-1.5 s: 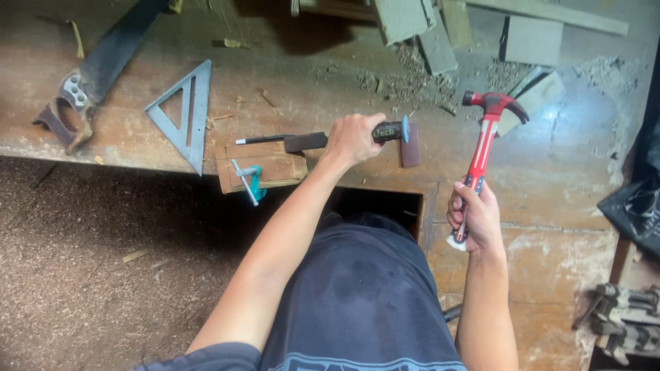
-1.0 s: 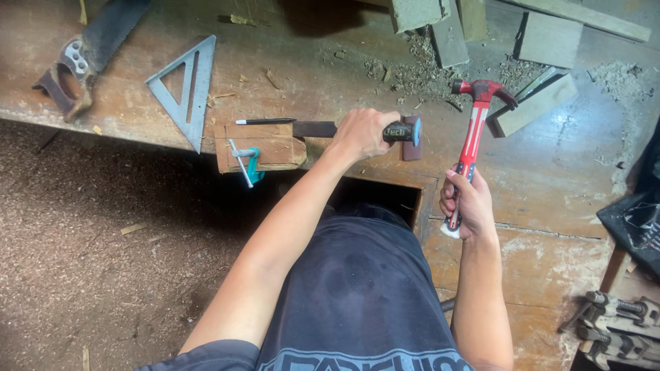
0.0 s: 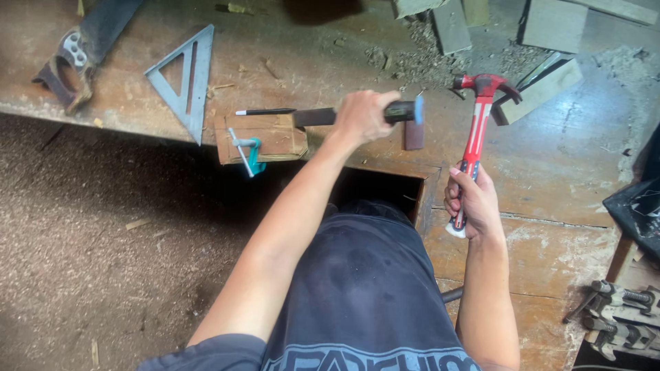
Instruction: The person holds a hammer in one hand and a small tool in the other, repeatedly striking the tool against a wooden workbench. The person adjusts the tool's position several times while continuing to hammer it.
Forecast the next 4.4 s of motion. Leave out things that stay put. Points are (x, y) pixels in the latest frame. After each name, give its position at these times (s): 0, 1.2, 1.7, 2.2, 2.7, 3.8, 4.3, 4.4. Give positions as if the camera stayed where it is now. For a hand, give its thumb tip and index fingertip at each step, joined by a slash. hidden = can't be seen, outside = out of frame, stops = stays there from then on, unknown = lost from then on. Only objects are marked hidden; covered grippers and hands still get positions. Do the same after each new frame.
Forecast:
red claw hammer: (474, 144) (480, 150) (471, 149) (465, 147) (462, 147) (472, 149) (453, 141) (432, 146)
black-handled chisel with blue cap: (359, 113) (357, 119) (358, 116) (350, 115) (353, 114) (336, 113) (334, 109) (335, 107)
left hand: (386, 120)/(393, 107) (389, 128)/(395, 111) (386, 125)/(396, 109) (380, 123)/(387, 107) (382, 119)/(393, 103) (364, 119)/(373, 102) (364, 110)/(370, 99) (365, 110)/(369, 97)
right hand: (452, 171)/(456, 170) (458, 174)/(462, 175) (451, 173)/(456, 174) (446, 172)/(451, 173) (443, 172)/(446, 172) (464, 162)/(455, 179) (430, 160)/(435, 171) (414, 169)/(422, 174)

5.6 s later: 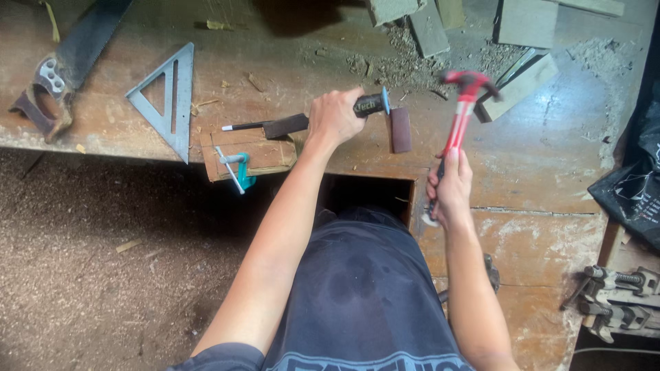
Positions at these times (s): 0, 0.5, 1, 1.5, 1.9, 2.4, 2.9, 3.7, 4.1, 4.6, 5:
red claw hammer: (455, 138) (446, 138) (445, 142) (474, 131) (468, 132) (469, 131) (446, 138) (459, 139) (444, 143) (435, 150) (448, 147)
black-handled chisel with blue cap: (327, 115) (330, 115) (331, 120) (328, 115) (329, 113) (327, 115) (324, 114) (345, 117) (341, 118) stops
left hand: (362, 107)/(365, 98) (364, 118)/(369, 110) (362, 128)/(372, 108) (360, 115)/(365, 106) (360, 117)/(364, 106) (356, 113)/(362, 103) (355, 111)/(358, 105) (374, 121)/(385, 103) (371, 118)/(378, 109) (368, 115)/(375, 99) (368, 116)/(377, 106)
right hand: (454, 146)/(440, 154) (446, 149)/(433, 160) (444, 154)/(432, 165) (467, 145)/(454, 154) (458, 149)/(449, 158) (465, 145)/(450, 154) (435, 153)/(427, 162) (453, 154)/(442, 164) (438, 157)/(429, 168) (429, 164)/(420, 174) (442, 160)/(433, 171)

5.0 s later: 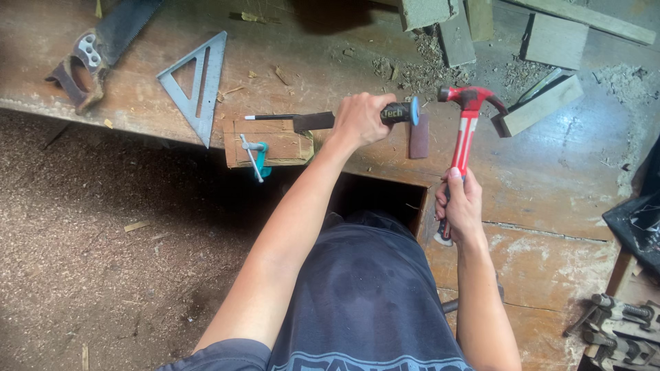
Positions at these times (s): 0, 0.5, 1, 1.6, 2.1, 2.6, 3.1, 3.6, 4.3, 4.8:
red claw hammer: (461, 155) (452, 166) (448, 158) (467, 155) (449, 150) (445, 150) (455, 146) (458, 149) (441, 149) (469, 142)
black-handled chisel with blue cap: (355, 117) (353, 114) (352, 113) (348, 117) (346, 111) (351, 111) (349, 111) (349, 111) (348, 108) (344, 108)
left hand: (383, 120)/(392, 110) (382, 116)/(386, 108) (379, 115)/(388, 105) (380, 116)/(386, 106) (378, 116)/(385, 103) (378, 113)/(380, 106) (379, 113)/(389, 100) (382, 109)/(388, 98) (374, 112)/(382, 103) (373, 111)/(381, 99)
right hand: (454, 167)/(444, 178) (441, 179)/(436, 190) (439, 169)/(432, 179) (457, 168)/(447, 178) (442, 166)/(436, 176) (432, 166)/(427, 175) (447, 159)/(439, 170) (448, 160)/(439, 171) (431, 163)/(427, 173) (458, 157)/(448, 167)

